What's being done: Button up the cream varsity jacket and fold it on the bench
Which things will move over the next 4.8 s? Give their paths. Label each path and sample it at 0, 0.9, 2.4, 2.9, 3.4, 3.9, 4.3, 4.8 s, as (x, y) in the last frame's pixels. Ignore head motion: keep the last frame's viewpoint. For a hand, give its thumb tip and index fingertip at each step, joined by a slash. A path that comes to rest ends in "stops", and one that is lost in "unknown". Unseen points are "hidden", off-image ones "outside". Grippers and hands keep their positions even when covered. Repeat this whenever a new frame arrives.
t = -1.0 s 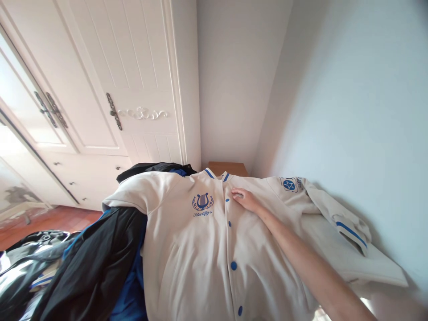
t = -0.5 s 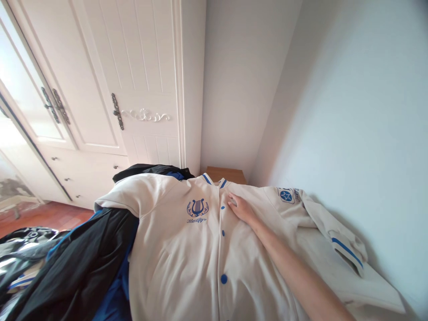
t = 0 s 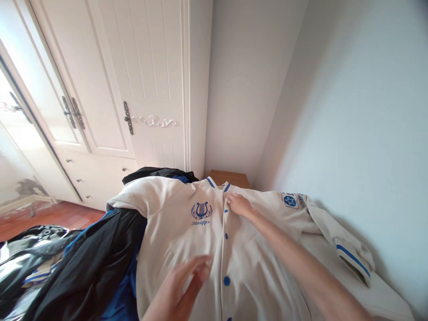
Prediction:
cream varsity jacket: (226, 254) (225, 228) (223, 246) stops
left hand: (197, 277)/(201, 261) (221, 212)/(220, 201) (219, 205)/(220, 197) (217, 203)/(220, 196) (218, 201)/(221, 196) (217, 201)/(220, 196) (217, 201)/(220, 196) (213, 203)/(216, 202)
right hand: (229, 201)/(227, 201) (224, 184)/(223, 182) (220, 196)/(215, 192) (220, 215)/(217, 205) (220, 214)/(217, 205) (219, 215)/(217, 204) (243, 223)/(238, 209) (253, 225)/(248, 216)

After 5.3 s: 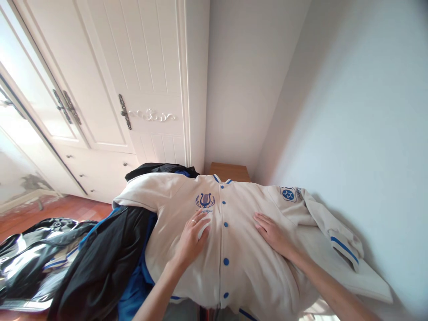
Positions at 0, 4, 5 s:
left hand: (207, 227)/(211, 221) (203, 320)/(203, 296) (232, 253)/(227, 234)
right hand: (256, 224)/(251, 217) (337, 284)/(327, 274) (350, 211)/(345, 211)

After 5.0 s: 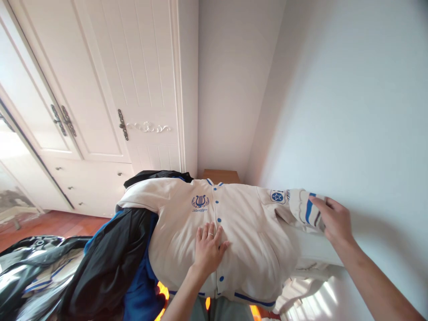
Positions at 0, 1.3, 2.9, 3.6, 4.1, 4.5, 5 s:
left hand: (226, 242)/(221, 228) (206, 245)/(203, 239) (252, 183)/(249, 185) (254, 219)/(247, 205) (249, 217)/(245, 207) (236, 215)/(233, 206) (245, 211)/(241, 202)
right hand: (307, 195)/(306, 197) (272, 223)/(267, 221) (267, 215)/(264, 210) (247, 197)/(245, 191) (248, 198)/(251, 192) (251, 197)/(254, 192) (256, 193)/(257, 188)

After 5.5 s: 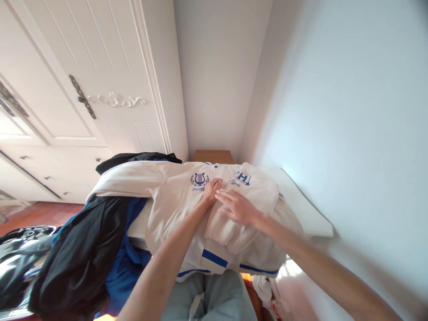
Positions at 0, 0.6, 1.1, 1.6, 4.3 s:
cream varsity jacket: (215, 212) (216, 215) (213, 219) (210, 222) (221, 227)
left hand: (219, 181)/(223, 182) (217, 213)/(217, 206) (218, 213)/(218, 207) (171, 196)/(176, 191) (173, 218)/(174, 195)
right hand: (220, 210)/(215, 195) (227, 249)/(211, 240) (230, 286)/(222, 278) (221, 225)/(219, 210) (255, 216)/(251, 207)

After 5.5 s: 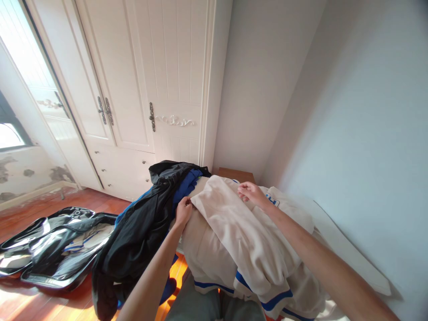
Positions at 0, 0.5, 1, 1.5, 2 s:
cream varsity jacket: (244, 241) (239, 231) (242, 231) (240, 234) (244, 231)
left hand: (191, 205)/(194, 201) (194, 203)/(194, 200) (188, 205)/(190, 199) (205, 205)/(208, 204) (207, 208)/(207, 204)
right hand: (245, 193)/(245, 194) (208, 171)/(212, 176) unknown

